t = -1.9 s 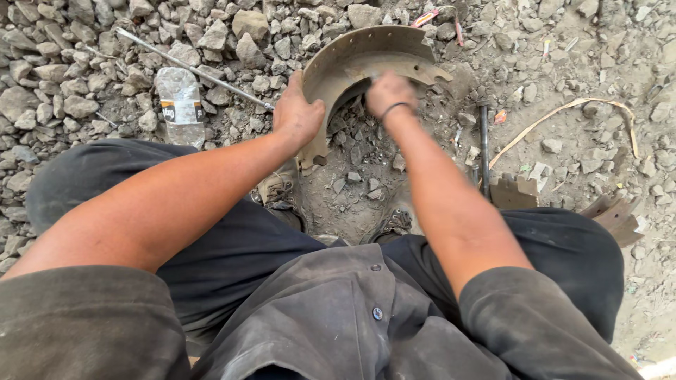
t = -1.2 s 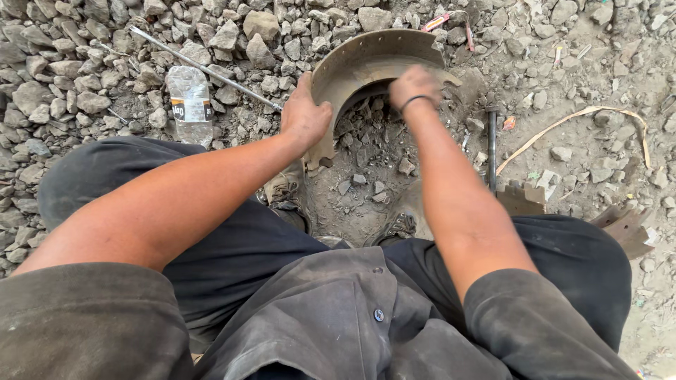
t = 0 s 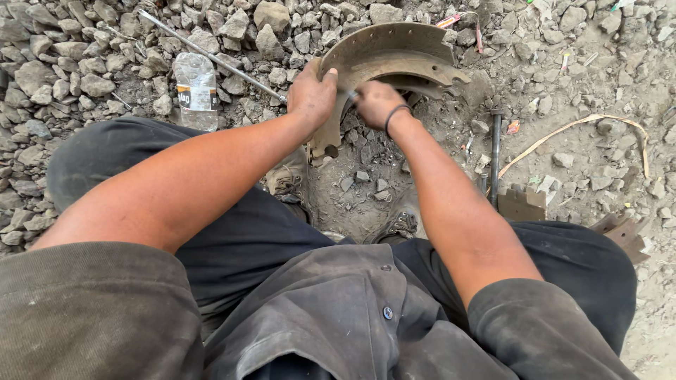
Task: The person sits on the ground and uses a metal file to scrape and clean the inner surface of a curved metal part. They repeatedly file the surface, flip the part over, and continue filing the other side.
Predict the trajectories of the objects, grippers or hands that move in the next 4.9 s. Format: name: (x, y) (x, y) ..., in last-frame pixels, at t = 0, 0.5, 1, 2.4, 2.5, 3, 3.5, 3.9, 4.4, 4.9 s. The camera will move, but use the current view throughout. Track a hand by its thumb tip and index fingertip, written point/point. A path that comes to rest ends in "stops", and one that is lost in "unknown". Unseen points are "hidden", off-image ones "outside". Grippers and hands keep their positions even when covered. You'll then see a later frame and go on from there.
small flat metal file: (355, 96) (373, 83) (385, 77) hidden hidden (389, 64) (402, 63) (382, 68) (370, 71) (368, 76)
right hand: (362, 95)/(363, 95) (375, 90)/(377, 91) (383, 80)/(387, 81) (367, 75)/(369, 71) (380, 71)/(380, 68) (389, 71)/(392, 69) (400, 64)/(402, 67) (382, 72)/(383, 68) (372, 75)/(374, 68) (367, 85)/(366, 77)

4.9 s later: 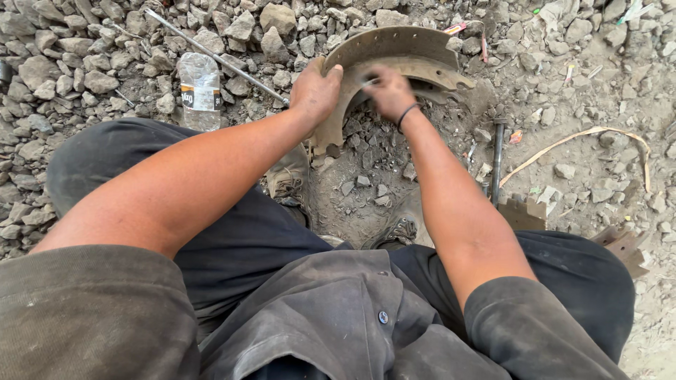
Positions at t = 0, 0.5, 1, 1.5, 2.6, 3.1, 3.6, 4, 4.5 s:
small flat metal file: (369, 82) (373, 81) (363, 83) (362, 87) (363, 86) (358, 96) (359, 93) (350, 101) (345, 118)
left hand: (336, 68)/(329, 62) (338, 59)/(323, 53) (334, 61)/(330, 65) (335, 56)/(327, 60) (342, 55)/(330, 59) (342, 56)/(325, 57) (343, 50)/(324, 55) (339, 49)/(328, 61) (343, 54)/(324, 57)
right hand: (368, 91)/(367, 83) (370, 84)/(368, 76) (356, 91)/(353, 83) (361, 90)/(359, 82) (372, 86)/(375, 87) (357, 99)/(362, 103) (364, 92)/(366, 96) (357, 100)/(357, 100) (347, 115)/(352, 116)

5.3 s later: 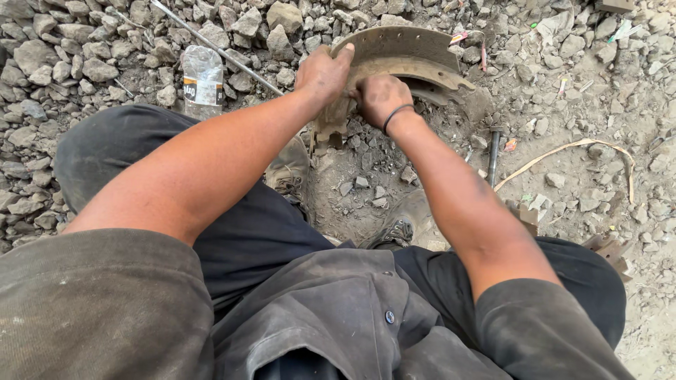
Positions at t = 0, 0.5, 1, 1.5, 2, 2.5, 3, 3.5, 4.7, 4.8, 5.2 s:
small flat metal file: (351, 94) (349, 117) (354, 104) (347, 102) (339, 100) (341, 101) (343, 102) (340, 118) (357, 96) (361, 90) hidden
left hand: (349, 47)/(333, 56) (348, 46)/(336, 64) (346, 36)/(331, 52) (348, 38)/(327, 47) (347, 38)/(331, 53) (348, 44)/(335, 61) (347, 35)/(337, 62) (349, 32)/(336, 57) (349, 40)/(337, 62) (352, 41)/(334, 56) (351, 53)/(333, 62)
right hand: (354, 95)/(361, 102) (348, 116)/(353, 115) (356, 108)/(361, 105) (339, 103)/(349, 106) (342, 96)/(354, 102) (344, 98)/(348, 102) (346, 105)/(357, 107) (341, 114)/(351, 116) (357, 93)/(364, 96) (365, 85)/(371, 90) (440, 81)/(449, 90)

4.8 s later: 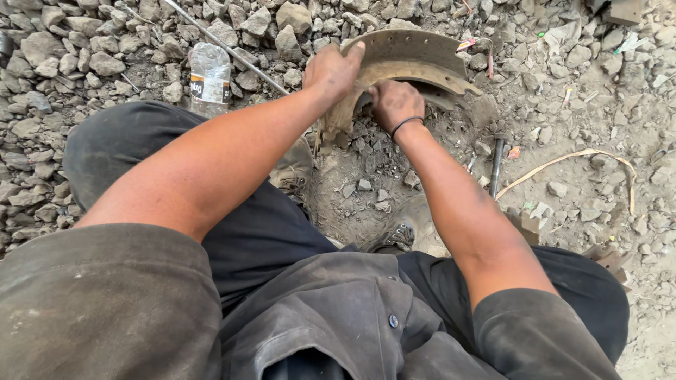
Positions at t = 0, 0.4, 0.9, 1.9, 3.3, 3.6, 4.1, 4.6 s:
curved rusty metal brake shoe: (382, 66) (384, 68) (385, 69) (385, 68) (388, 83) (386, 83) (380, 78) (379, 68)
small flat metal file: (367, 92) hidden hidden hidden hidden hidden (475, 89) (472, 80)
left hand: (360, 43)/(341, 57) (359, 55)/(340, 63) (360, 64)/(342, 70) (358, 64)/(341, 70) (332, 95)/(330, 91) (330, 97)/(326, 93) (329, 86)/(324, 78) (320, 53)/(316, 60)
right hand: (371, 87)/(377, 92) (446, 85)/(454, 95) (460, 80)/(471, 87) (469, 92)/(481, 96) (449, 95)/(462, 106) (462, 108)/(469, 115) (467, 92)/(471, 98) (464, 80)/(465, 92)

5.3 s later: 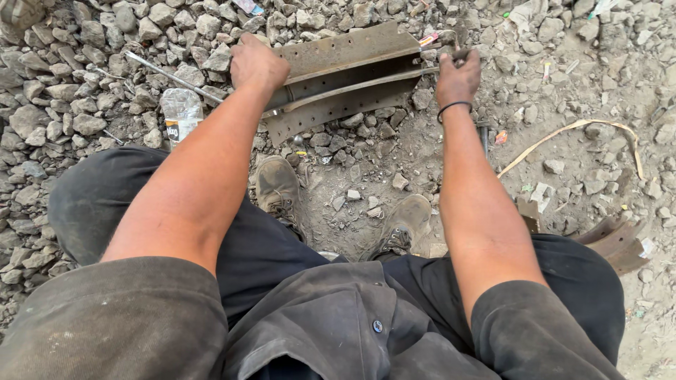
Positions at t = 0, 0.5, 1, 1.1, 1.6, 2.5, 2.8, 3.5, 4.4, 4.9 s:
curved rusty metal brake shoe: (338, 80) (338, 81) (360, 85) (358, 85) (340, 79) (339, 146) (341, 93) (337, 104) (337, 99) (335, 98)
small flat metal file: (456, 55) (438, 48) (400, 149) (382, 159) (335, 167) (329, 164) (322, 169) (345, 165) (364, 154) (354, 151)
left hand: (276, 64)/(244, 44) (288, 84)/(257, 78) (359, 35)/(343, 16) (351, 50)/(342, 26) (473, 308)/(498, 289) (426, 138)/(429, 129) (308, 108)/(299, 99) (322, 186)/(314, 158) (317, 179)/(313, 156) (319, 178)/(314, 158)
right hand: (445, 55)/(452, 60) (428, 55)/(438, 57) (407, 146)/(421, 146) (386, 165)/(398, 164) (336, 184)/(350, 186) (326, 189)/(342, 184) (318, 191)/(330, 191) (363, 166)/(358, 162) (367, 156)/(369, 149) (363, 159)/(354, 150)

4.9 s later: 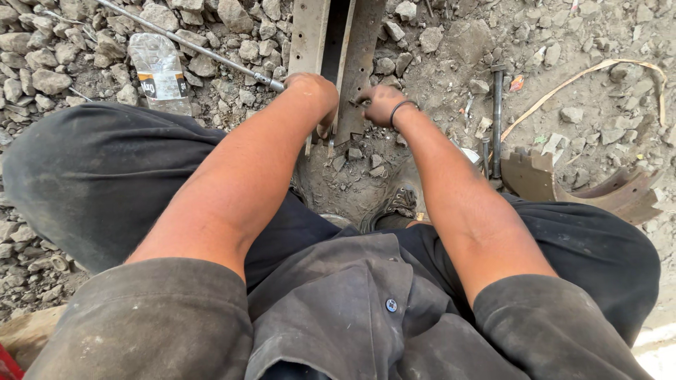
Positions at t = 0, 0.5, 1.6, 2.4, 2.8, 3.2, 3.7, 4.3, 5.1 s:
curved rusty metal brake shoe: (335, 40) (336, 43) (339, 45) (338, 46) (338, 42) (340, 24) (344, 21) (341, 24) (337, 37)
small flat metal file: (357, 103) (350, 112) (365, 90) (372, 93) (353, 104) (352, 104) (363, 109) (362, 113) (368, 110)
left hand: (320, 135)/(314, 112) (320, 134)/(314, 116) (335, 146)/(316, 119) stops
right hand: (368, 113)/(357, 103) (356, 123)/(349, 114) (379, 76)/(378, 79) (377, 84)/(378, 83) (368, 91)/(371, 89) (371, 91)/(372, 90) (374, 97)/(374, 102) (371, 99)/(370, 107) (376, 101)/(377, 104)

